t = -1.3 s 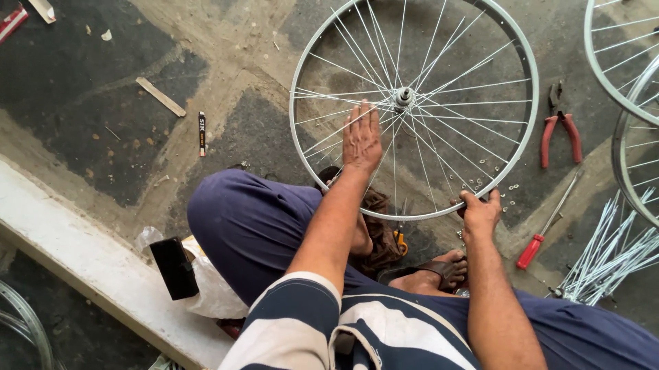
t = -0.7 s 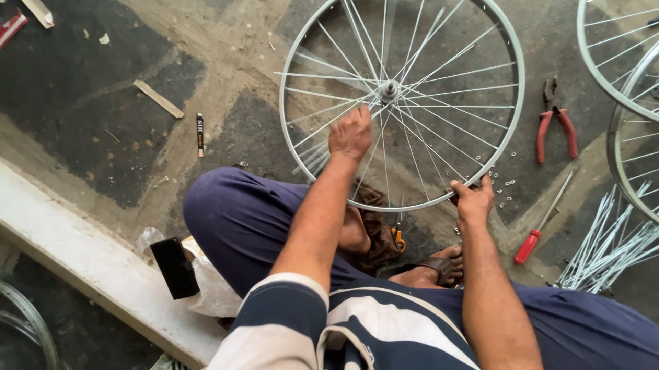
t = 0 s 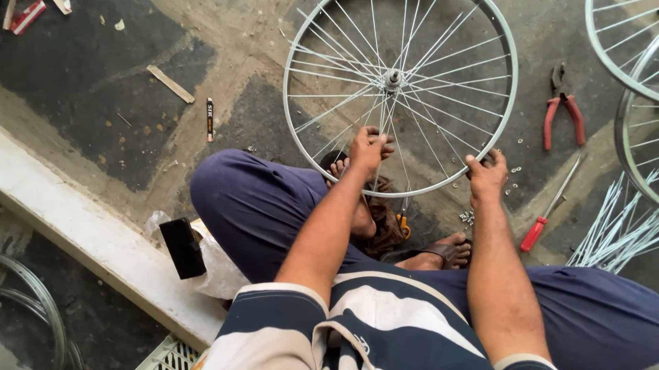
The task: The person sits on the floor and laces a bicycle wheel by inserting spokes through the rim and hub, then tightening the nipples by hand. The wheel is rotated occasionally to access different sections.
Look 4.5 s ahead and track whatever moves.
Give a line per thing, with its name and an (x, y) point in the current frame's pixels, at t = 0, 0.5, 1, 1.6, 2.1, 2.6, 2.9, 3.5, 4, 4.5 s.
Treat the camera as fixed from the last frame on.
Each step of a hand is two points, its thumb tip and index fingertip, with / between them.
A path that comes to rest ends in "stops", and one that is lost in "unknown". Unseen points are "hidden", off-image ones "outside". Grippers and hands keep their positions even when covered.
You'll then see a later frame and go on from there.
silver spoked bicycle wheel: (398, 81) (399, 82) (401, 84) (389, 85) (377, 85) stops
small metal spoke nipple: hidden hidden hidden hidden hidden hidden (477, 180) (466, 171) (441, 171) (443, 176)
left hand: (383, 136)/(380, 132) (367, 133)/(364, 130) (389, 144)/(384, 143) (427, 179)/(418, 173) (431, 168)/(423, 164) (431, 170)/(425, 165) (434, 171)/(429, 167) (437, 172)/(437, 166) stops
right hand: (468, 159)/(488, 149) (466, 159)/(485, 150) (467, 162)/(487, 152) (472, 157)/(485, 142) (460, 217)/(467, 214) (470, 201)/(472, 198) (478, 180)/(482, 180) (465, 169)/(466, 168) (442, 174)/(448, 171) (448, 179)/(447, 173)

